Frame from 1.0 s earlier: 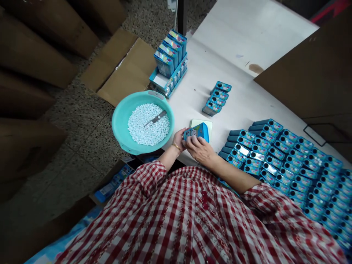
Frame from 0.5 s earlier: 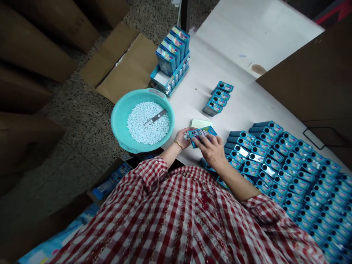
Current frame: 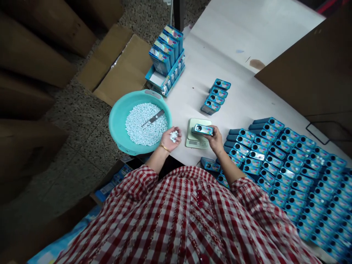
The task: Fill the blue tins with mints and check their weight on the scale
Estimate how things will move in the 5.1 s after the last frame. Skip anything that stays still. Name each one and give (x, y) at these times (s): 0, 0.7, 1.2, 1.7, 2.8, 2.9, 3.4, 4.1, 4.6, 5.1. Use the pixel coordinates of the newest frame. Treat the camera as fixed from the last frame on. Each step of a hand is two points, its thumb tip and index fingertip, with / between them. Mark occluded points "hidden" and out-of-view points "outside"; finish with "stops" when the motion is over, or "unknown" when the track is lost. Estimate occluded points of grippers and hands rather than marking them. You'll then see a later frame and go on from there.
blue mint tin: (203, 131) (200, 131) (200, 131) (200, 131) (200, 128) (204, 118) (208, 112) stops
blue mint tin: (211, 165) (211, 165) (211, 165) (211, 165) (211, 165) (211, 165) (211, 165) (207, 162) (198, 139) (198, 139)
handful of white mints: (174, 136) (172, 158) (174, 157) (177, 148) (173, 151) (175, 149) (175, 148) (176, 147) (173, 151) (171, 159)
left hand: (175, 128)/(177, 128) (176, 148)/(179, 148) (178, 150)/(181, 150) (177, 140)/(181, 139) (177, 144)/(180, 143) (180, 143)/(182, 142) (188, 132)/(189, 128) (180, 141)/(182, 143) (175, 145)/(179, 146) unknown
right hand: (204, 133)/(208, 128) (176, 162)/(170, 159) (178, 162)/(173, 161) (198, 132)/(193, 130) (203, 130)/(201, 122) (206, 123)/(205, 114) (214, 130)/(213, 127) (209, 165)/(207, 156) (189, 152)/(187, 142) (175, 165)/(174, 165)

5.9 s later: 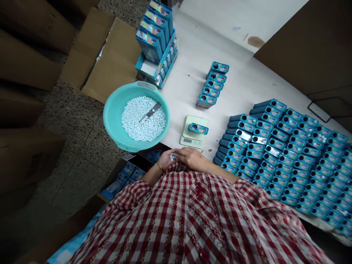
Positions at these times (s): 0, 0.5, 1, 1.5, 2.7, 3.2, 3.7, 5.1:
blue mint tin: (199, 128) (204, 107) stops
blue mint tin: (245, 119) (245, 119) (245, 118) (202, 127) (197, 130) stops
handful of white mints: (173, 156) (170, 148) (173, 146) (173, 147) (166, 148) (176, 153) hidden hidden
left hand: (176, 149)/(179, 149) (171, 141)/(174, 141) (174, 140)/(178, 140) (174, 140)/(177, 140) (167, 141)/(170, 140) (179, 142)/(184, 142) unknown
right hand: (179, 158)/(177, 155) (204, 112)/(200, 105) (248, 116)/(246, 115) (207, 128)/(204, 127) (201, 135)/(199, 123) (183, 153)/(178, 149) (183, 163)/(180, 163) (201, 134)/(200, 126)

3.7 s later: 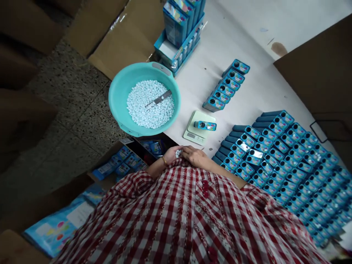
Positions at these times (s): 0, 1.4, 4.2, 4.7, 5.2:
right hand: (185, 156)/(181, 156) (209, 131)/(209, 123) (202, 164)/(195, 156) (196, 166)/(190, 163) (205, 149)/(203, 147)

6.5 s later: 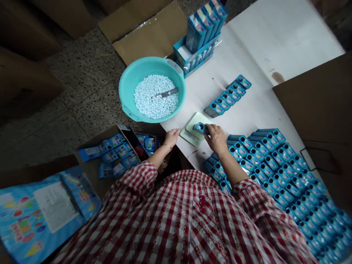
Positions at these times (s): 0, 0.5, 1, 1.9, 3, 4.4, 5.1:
blue mint tin: (201, 128) (213, 114) stops
blue mint tin: (238, 139) (238, 139) (243, 139) (210, 143) stops
handful of white mints: hidden hidden hidden (187, 136) hidden (191, 139) (173, 137)
left hand: (179, 130)/(182, 130) (195, 137)/(196, 132) (198, 132)/(199, 132) (191, 131)/(194, 130) (181, 154)/(186, 158) (193, 132)/(198, 133) (174, 132)/(178, 130)
right hand: (206, 134)/(206, 124) (215, 120)/(217, 112) (241, 135)/(241, 131) (210, 142)/(206, 142) (187, 168)/(183, 164) (214, 148)/(212, 140) (222, 156)/(225, 144)

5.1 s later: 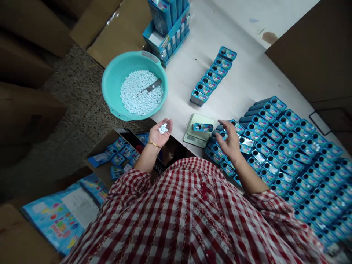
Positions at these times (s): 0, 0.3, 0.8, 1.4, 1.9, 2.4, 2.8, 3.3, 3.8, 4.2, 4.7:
handful of white mints: (163, 128) (175, 152) (173, 155) (173, 156) (174, 156) (177, 148) (176, 155) (175, 156) (177, 152) (177, 155) (177, 151)
left hand: (164, 123)/(167, 121) (177, 143)/(183, 141) (177, 147)/(185, 144) (176, 149)/(179, 149) (177, 149)/(180, 149) (178, 140)/(184, 138) (179, 146)/(187, 144) (179, 147)/(186, 145) (179, 144)/(185, 141) (179, 145)/(187, 142) (178, 145)/(188, 142)
right hand: (214, 136)/(214, 124) (181, 155)/(175, 150) (178, 156)/(176, 155) (178, 157)/(176, 157) (179, 157)/(176, 156) (201, 130)/(196, 127) (180, 158)/(176, 155) (180, 157)/(177, 156) (201, 129)/(197, 126) (181, 157)/(178, 155) (178, 157)/(175, 155)

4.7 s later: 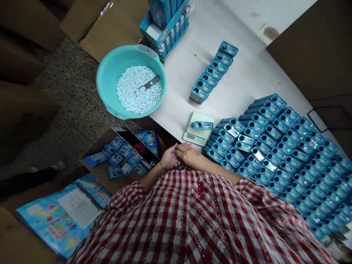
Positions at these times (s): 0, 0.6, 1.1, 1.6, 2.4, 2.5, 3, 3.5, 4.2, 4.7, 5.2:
blue mint tin: (209, 80) (209, 80) (209, 80) (209, 80) (209, 80) (209, 80) (209, 80) (209, 80) (207, 83) (191, 69) (196, 63)
blue mint tin: (204, 87) (204, 87) (204, 87) (204, 87) (204, 87) (204, 87) (204, 87) (204, 87) (205, 89) (188, 75) (192, 70)
blue mint tin: (199, 94) (199, 94) (199, 94) (199, 94) (199, 94) (199, 94) (199, 94) (199, 94) (202, 97) (186, 83) (189, 77)
blue mint tin: (203, 125) (203, 125) (203, 125) (203, 125) (202, 126) (203, 126) (203, 126) (198, 112) (201, 104) (186, 90) (186, 84)
blue mint tin: (228, 48) (228, 48) (228, 48) (228, 48) (228, 48) (228, 48) (228, 48) (228, 48) (231, 47) (212, 32) (216, 26)
blue mint tin: (224, 59) (224, 59) (224, 59) (224, 59) (224, 59) (224, 59) (224, 59) (224, 59) (223, 59) (206, 45) (212, 38)
blue mint tin: (219, 67) (219, 67) (219, 67) (219, 67) (219, 67) (219, 67) (219, 67) (219, 67) (216, 70) (199, 55) (207, 47)
blue mint tin: (214, 73) (214, 73) (214, 73) (214, 73) (214, 73) (214, 73) (214, 73) (214, 73) (211, 78) (194, 64) (201, 55)
handful of white mints: (177, 150) (178, 146) (165, 144) (165, 145) (168, 143) (161, 139) (136, 106) hidden hidden hidden hidden
left hand: (178, 144)/(188, 141) (179, 137)/(186, 136) (167, 138)/(168, 137) (166, 140)/(168, 138) (169, 137)/(171, 136) (161, 132)/(164, 132) (129, 99)/(133, 98) (161, 104)/(161, 101) (206, 112)/(214, 95) (189, 97)/(198, 82) (182, 87)/(176, 67)
right hand: (178, 156)/(174, 154) (202, 128)/(198, 124) (227, 123)/(225, 121) (205, 127)/(201, 126) (211, 123)/(207, 121) (219, 122)/(216, 120) (220, 124)/(217, 122) (200, 117)/(200, 107) (212, 64)/(221, 48) (196, 51)/(202, 37) (227, 93)/(228, 82)

